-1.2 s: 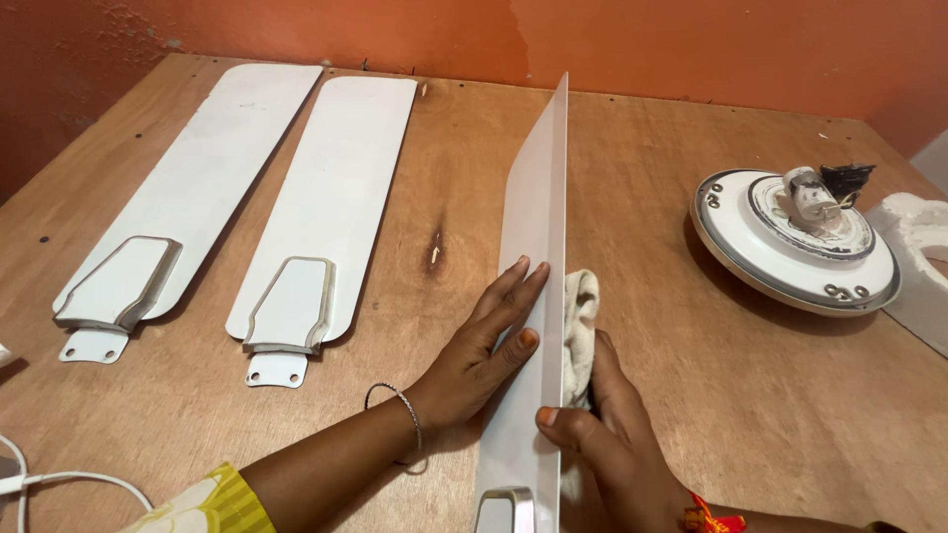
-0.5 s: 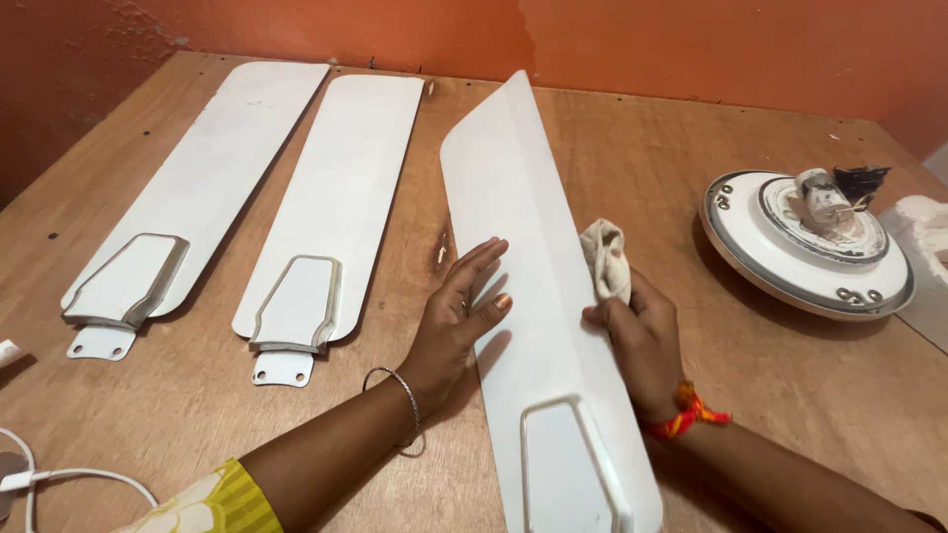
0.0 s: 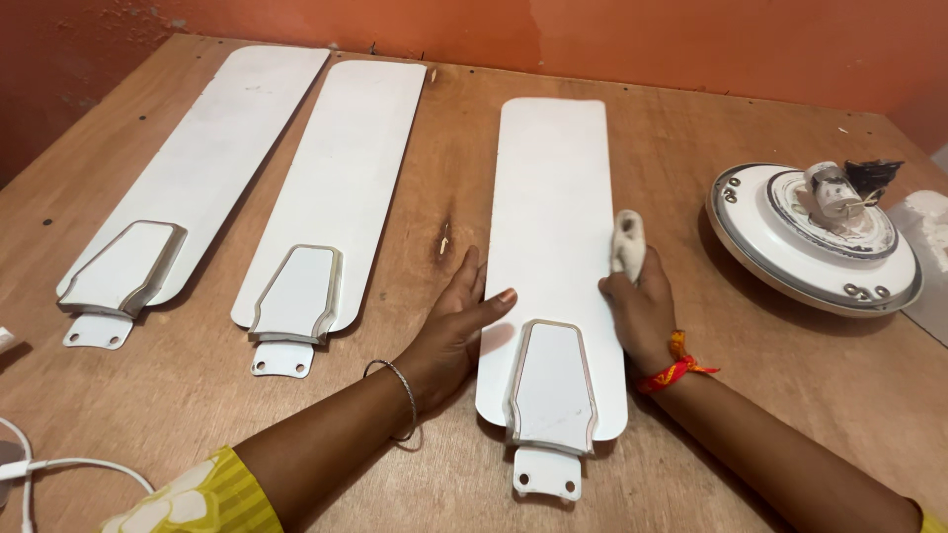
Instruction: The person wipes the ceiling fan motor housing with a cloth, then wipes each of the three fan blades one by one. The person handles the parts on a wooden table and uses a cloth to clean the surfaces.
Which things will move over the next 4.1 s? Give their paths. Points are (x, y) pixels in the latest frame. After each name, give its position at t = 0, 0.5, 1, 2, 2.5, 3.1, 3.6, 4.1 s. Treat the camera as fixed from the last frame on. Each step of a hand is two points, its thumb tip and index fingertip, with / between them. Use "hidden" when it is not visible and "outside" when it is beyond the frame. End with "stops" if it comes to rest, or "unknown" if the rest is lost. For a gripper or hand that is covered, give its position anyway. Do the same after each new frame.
white fan blade: (552, 266) (535, 268) (557, 292) (549, 298) (548, 289) (548, 294) (544, 344) (542, 365)
off-white cleaning cloth: (628, 244) (543, 294) (582, 228) (554, 250) (511, 337) (574, 244) (487, 391) (632, 220)
left hand: (518, 296)/(478, 251) (501, 278)/(500, 246) (530, 332)/(523, 261) (459, 262)/(538, 261) (457, 255)/(533, 256) (469, 260)/(533, 256) (476, 274)/(544, 295) (520, 342)/(547, 297)
right hand: (610, 280)/(608, 250) (544, 337)/(541, 282) (574, 272)/(570, 242) (556, 292)/(552, 254) (547, 365)/(518, 335) (575, 281)/(575, 243) (514, 424)/(495, 373) (626, 235)/(638, 207)

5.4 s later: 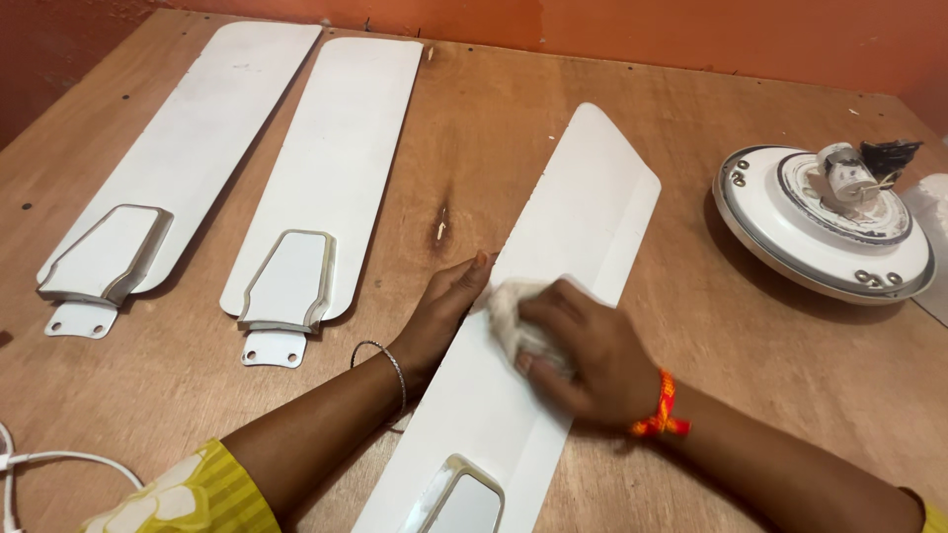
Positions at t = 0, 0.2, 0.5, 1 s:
off-white cleaning cloth: (515, 318) (477, 372) (549, 231) (526, 271)
right hand: (532, 356)/(525, 312) (504, 423)/(478, 382) (559, 284)/(556, 229) (515, 336)/(516, 265)

